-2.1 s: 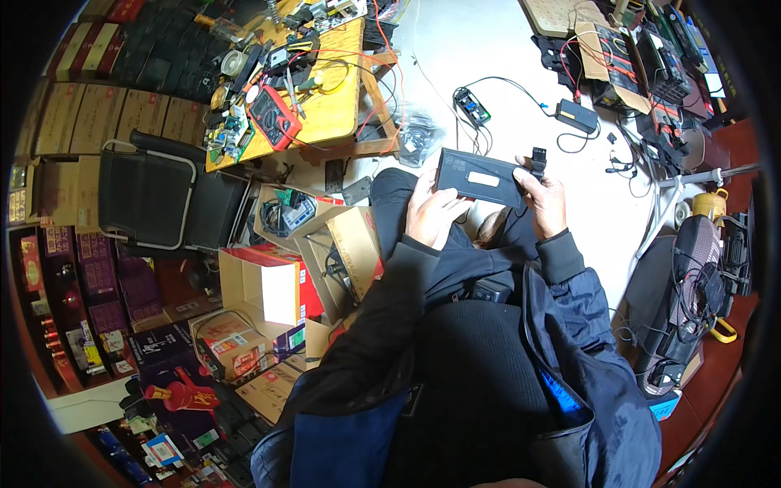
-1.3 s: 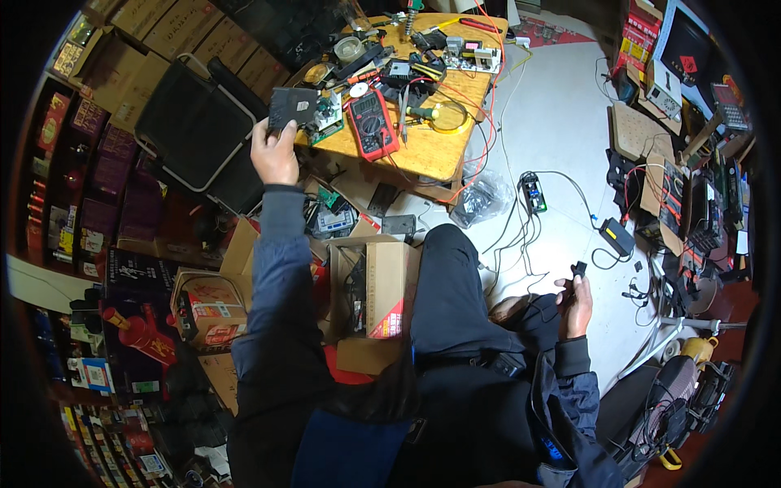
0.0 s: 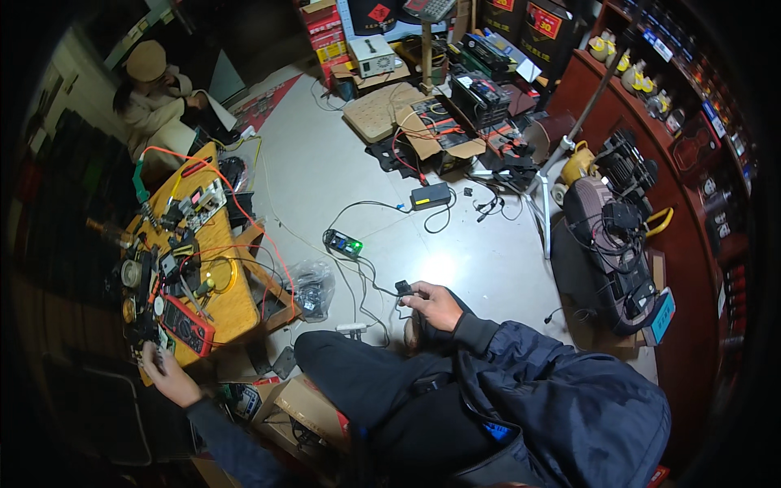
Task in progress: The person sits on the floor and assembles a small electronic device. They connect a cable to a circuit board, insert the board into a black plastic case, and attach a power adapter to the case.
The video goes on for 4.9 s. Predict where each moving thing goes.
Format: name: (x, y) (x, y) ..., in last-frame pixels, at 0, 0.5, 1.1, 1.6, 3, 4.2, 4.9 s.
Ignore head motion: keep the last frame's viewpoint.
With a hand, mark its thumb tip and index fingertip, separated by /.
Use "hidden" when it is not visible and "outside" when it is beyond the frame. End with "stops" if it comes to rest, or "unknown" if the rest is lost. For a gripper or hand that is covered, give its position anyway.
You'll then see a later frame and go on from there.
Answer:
black cable with plug: (403, 288) (402, 302) (396, 319) (397, 322) (405, 316) stops
left hand: (163, 351)/(148, 342) (403, 333)/(389, 314) (401, 331)/(403, 325) (398, 330)/(405, 325) (405, 326)/(404, 309) stops
right hand: (405, 299)/(405, 299) (402, 314)/(393, 297) (401, 318)/(393, 312) (402, 317)/(397, 315) (412, 325)/(403, 314) stops

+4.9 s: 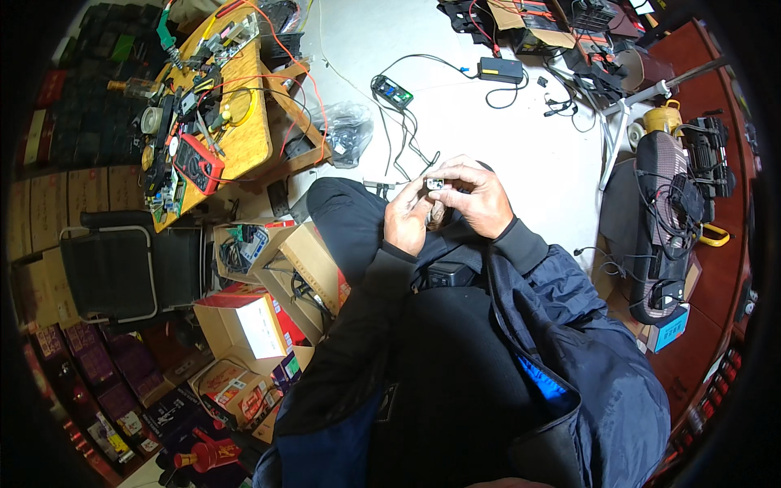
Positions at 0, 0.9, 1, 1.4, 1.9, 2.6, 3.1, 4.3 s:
black cable with plug: (434, 184) (434, 186) (434, 185) (436, 183) (470, 152) (452, 168) (450, 174) (439, 188)
left hand: (430, 194)/(436, 173) (431, 194)/(434, 175) (431, 194)/(435, 176) (433, 195)/(437, 177) (439, 203)/(444, 190) (431, 199)/(438, 186) stops
right hand: (441, 195)/(431, 180) (439, 196)/(431, 180) (440, 197)/(431, 179) (440, 194)/(432, 179) (474, 153)/(469, 143) (452, 184)/(445, 163) (450, 188)/(441, 167) (436, 202)/(426, 177)

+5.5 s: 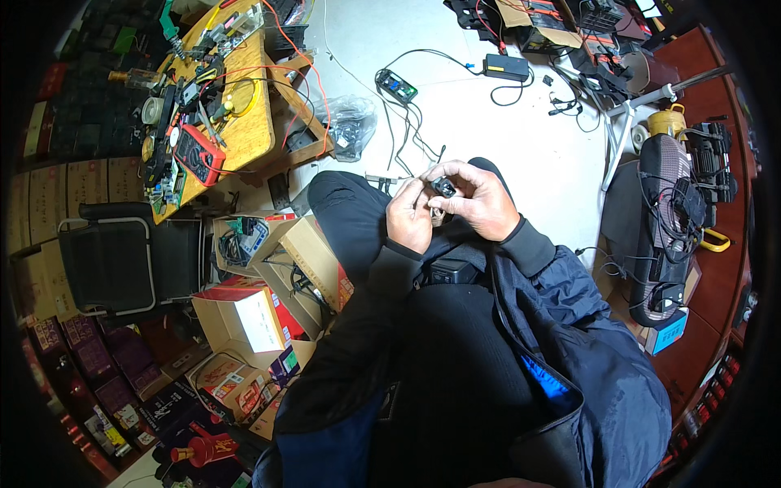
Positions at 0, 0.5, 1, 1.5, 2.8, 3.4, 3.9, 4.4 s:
black cable with plug: (443, 187) (442, 178) (445, 171) (449, 166) (449, 162) (437, 180) (531, 177) (565, 213)
left hand: (425, 190)/(433, 176) (430, 191)/(436, 178) (435, 192)/(436, 176) (445, 199)/(449, 189) (447, 201)/(452, 190) (440, 199)/(445, 192) (448, 178)/(454, 170) (451, 151)/(456, 144)
right hand: (439, 204)/(430, 181) (439, 191)/(429, 168) (442, 184)/(430, 165) (446, 179)/(437, 172) (445, 181)/(442, 161) (440, 191)/(434, 177) (510, 195)/(506, 167) (543, 232)/(537, 202)

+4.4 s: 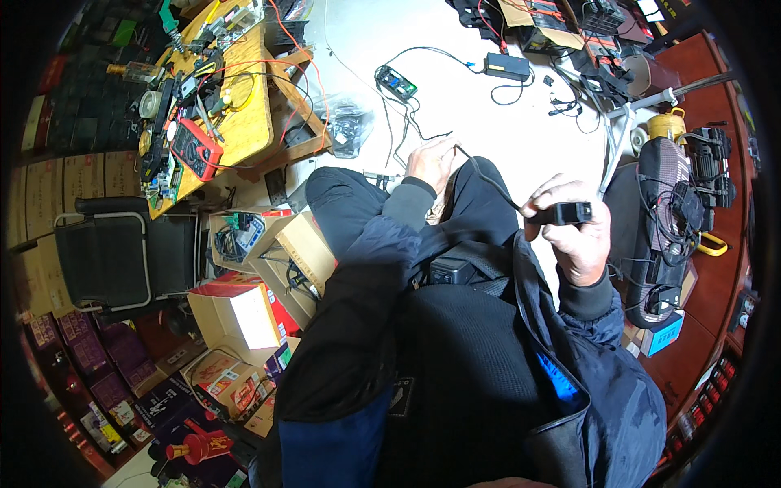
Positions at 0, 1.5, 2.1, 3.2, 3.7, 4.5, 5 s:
black cable with plug: (565, 213) (566, 158) (555, 179) (525, 176) (490, 134) (477, 113) (481, 112)
left hand: (451, 149)/(456, 142) (323, 192)/(326, 182) (316, 226)/(328, 220) (349, 168)/(341, 189) stops
right hand: (544, 233)/(539, 203) (554, 160)/(556, 156) (545, 180)/(550, 175) (518, 181)/(523, 176) (490, 139)/(493, 133) (477, 120)/(476, 113) (479, 119)/(480, 111)

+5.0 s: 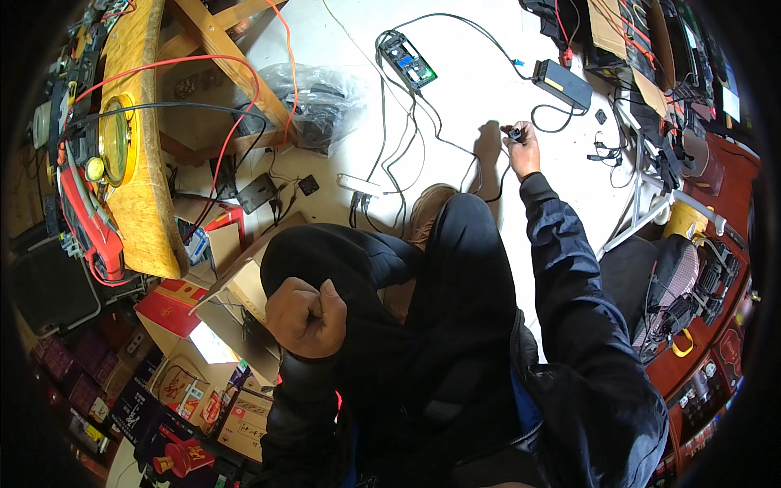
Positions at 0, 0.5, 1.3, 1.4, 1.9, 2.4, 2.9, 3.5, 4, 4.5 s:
black cable with plug: (512, 132) (496, 129) hidden hidden hidden hidden (512, 185) stops
open black case with circuit board: (406, 61) (406, 61) (408, 61) (413, 64) (474, 100) (502, 355) (443, 414) (442, 412) (438, 411) (435, 410)
left hand: (326, 280)/(318, 311) (331, 281)/(322, 312) (334, 286)/(325, 313) (336, 284)/(325, 312) (331, 264)/(319, 295) (456, 359)/(468, 279) (436, 412)/(450, 333) (435, 401)/(444, 327) (431, 401)/(453, 329) (430, 398)/(446, 335)
right hand: (506, 137)/(512, 130) (489, 131)/(505, 119) (415, 91)/(438, 78) (420, 93)/(443, 82) (484, 139)/(504, 117) (518, 336)/(560, 276) (487, 387)/(515, 343) (499, 378)/(497, 366) (502, 375)/(493, 364) (497, 372)/(487, 365)

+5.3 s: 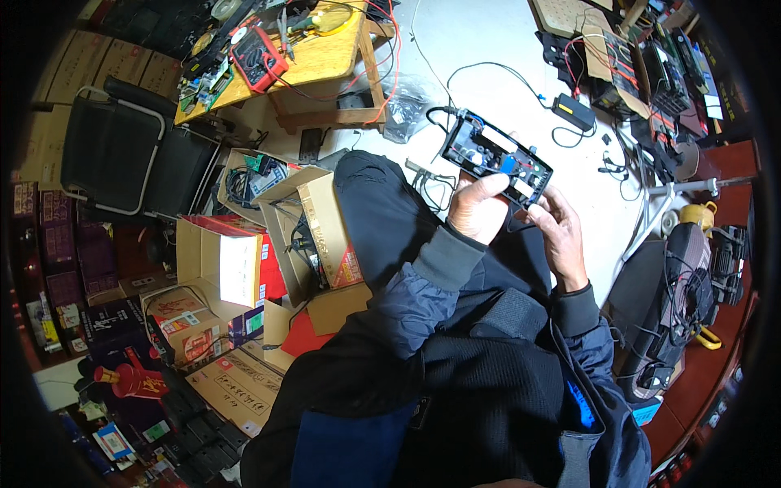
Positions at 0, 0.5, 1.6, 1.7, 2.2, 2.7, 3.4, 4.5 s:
open black case with circuit board: (497, 159) (507, 182) (490, 187) (488, 187) (485, 189) (485, 190) (484, 188) (459, 149)
left hand: (502, 178)/(511, 139) (435, 142)/(463, 135) (431, 153)/(439, 151) (428, 155)/(438, 152) (431, 151)/(443, 147) (437, 155)/(442, 150) (428, 151)/(442, 147) (459, 160)/(479, 133)
right hand: (534, 208)/(529, 183) (546, 220)/(543, 194) (531, 222)/(528, 200) (529, 222)/(526, 199) (525, 222)/(519, 201) (529, 218)/(524, 195) (528, 218)/(523, 191) (505, 189)/(502, 169)

